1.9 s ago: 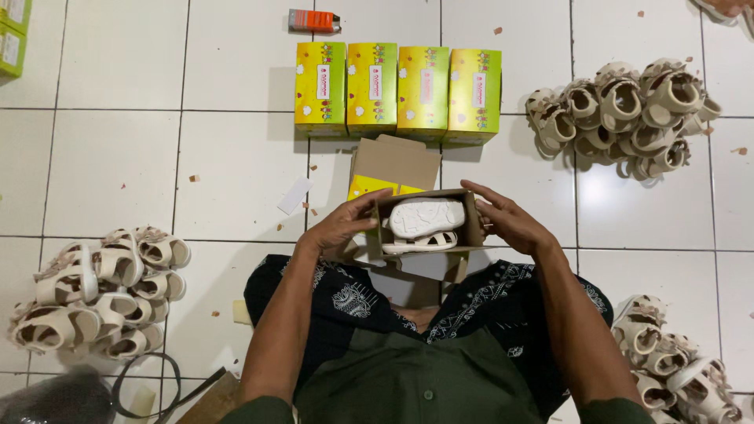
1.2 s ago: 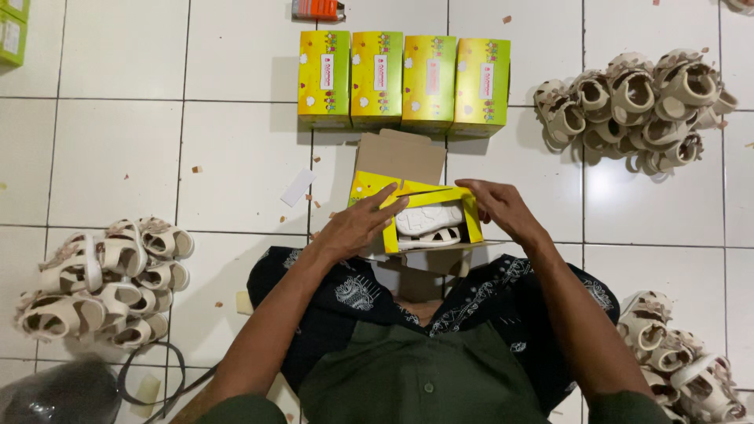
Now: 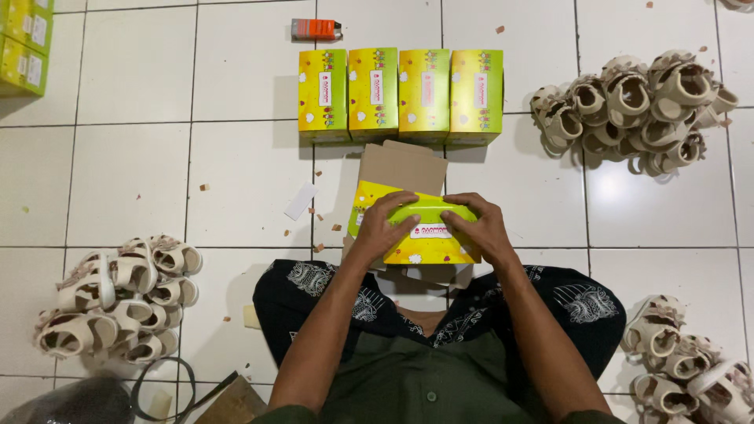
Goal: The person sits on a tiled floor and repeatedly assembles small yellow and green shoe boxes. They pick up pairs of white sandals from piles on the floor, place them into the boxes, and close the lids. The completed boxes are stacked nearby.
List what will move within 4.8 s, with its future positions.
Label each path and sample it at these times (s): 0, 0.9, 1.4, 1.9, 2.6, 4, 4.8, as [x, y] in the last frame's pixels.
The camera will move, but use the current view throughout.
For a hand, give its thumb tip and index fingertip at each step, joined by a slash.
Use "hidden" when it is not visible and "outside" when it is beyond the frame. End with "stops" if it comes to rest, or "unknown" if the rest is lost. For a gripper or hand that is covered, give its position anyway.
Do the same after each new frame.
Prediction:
yellow and green shoe box: [429, 232] [431, 233] [429, 235] [422, 231] [317, 72] [311, 70] [311, 70]
yellow and green shoe box: [395, 184] [395, 184] [395, 184] [395, 184] [395, 184] [416, 239] [429, 285]
left hand: [415, 219]/[412, 201] [418, 213]/[415, 206] [413, 208]/[408, 208] [358, 191]/[356, 190] [318, 82]/[306, 69] [354, 240]/[348, 224] [380, 245]/[376, 217]
right hand: [447, 216]/[447, 202] [451, 209]/[449, 204] [446, 212]/[452, 208] [450, 215]/[452, 208] [349, 90]/[351, 90] [433, 279]/[444, 237] [472, 291]/[458, 253]

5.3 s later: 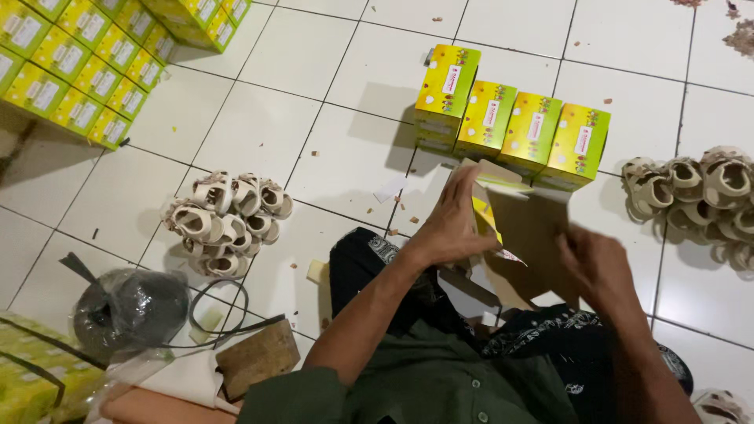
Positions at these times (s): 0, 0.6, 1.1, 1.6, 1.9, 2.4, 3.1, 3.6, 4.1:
yellow and green shoe box: [518, 236] [527, 234] [506, 243] [511, 246] [507, 247] [511, 247] [506, 250] [525, 233] [540, 236]
left hand: [497, 240]/[472, 165] [481, 234]/[474, 221] [485, 231]/[479, 196] [485, 246]/[474, 197] [486, 252]/[467, 202] [494, 248]/[472, 201] [491, 250]/[455, 213] [502, 253]/[486, 206] [513, 259]/[506, 230]
right hand: [553, 233]/[552, 236] [550, 218]/[534, 208] [515, 248]/[495, 218] [586, 240]/[593, 197] [508, 256]/[545, 236] [523, 290]/[559, 234] [520, 256]/[544, 249] [596, 273]/[551, 266] [566, 268]/[544, 245]

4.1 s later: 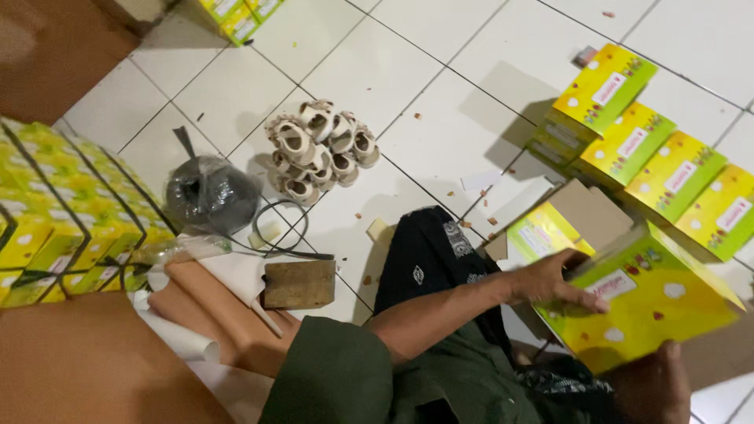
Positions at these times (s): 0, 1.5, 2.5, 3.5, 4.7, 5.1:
yellow and green shoe box: [642, 300] [606, 262] [606, 262] [606, 262] [606, 262] [599, 259]
white sandal with flower: hidden [415, 136] [474, 196] [542, 312] [606, 346] [643, 271]
white sandal with flower: hidden [372, 130] [432, 173] [436, 175] [602, 313] [579, 300]
left hand: [599, 310]/[595, 274] [391, 162]/[397, 147] [460, 214]/[460, 189] [425, 174]/[420, 166] [543, 280]/[562, 280] [551, 253]/[553, 237]
right hand: [654, 344]/[631, 308] [610, 306]/[622, 297] [534, 331]/[542, 322] [552, 320]/[545, 306] [597, 362]/[594, 341] [626, 295]/[658, 276]

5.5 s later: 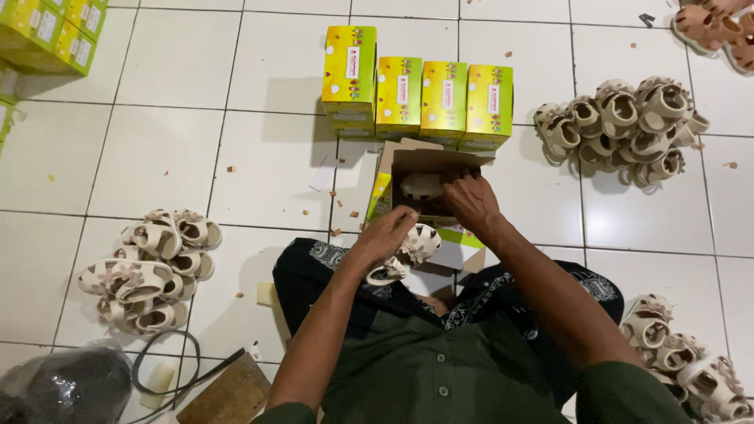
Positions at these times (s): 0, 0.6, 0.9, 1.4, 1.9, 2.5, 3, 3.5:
yellow and green shoe box: [434, 188] [432, 190] [433, 189] [432, 190] [433, 188] [436, 193] [436, 189] [450, 190]
white sandal with flower: [426, 186] [422, 193] [426, 190] [424, 184] [424, 184] [424, 184] [424, 184] [454, 197]
white sandal with flower: [408, 251] [408, 251] [408, 251] [408, 251] [461, 215] [421, 200] [411, 201] [428, 193]
left hand: [414, 216]/[414, 216] [415, 215]/[414, 215] [414, 216]/[412, 218] [420, 234]/[421, 232] [406, 202]/[372, 191] [421, 214]/[381, 205] [421, 219]/[382, 207] [423, 209]/[413, 197]
right hand: [450, 197]/[447, 182] [447, 194]/[452, 195] [446, 196]/[445, 194] [455, 223]/[444, 233] [494, 234]/[493, 218] [443, 219]/[439, 189] [435, 219]/[430, 207] [478, 207]/[492, 197]

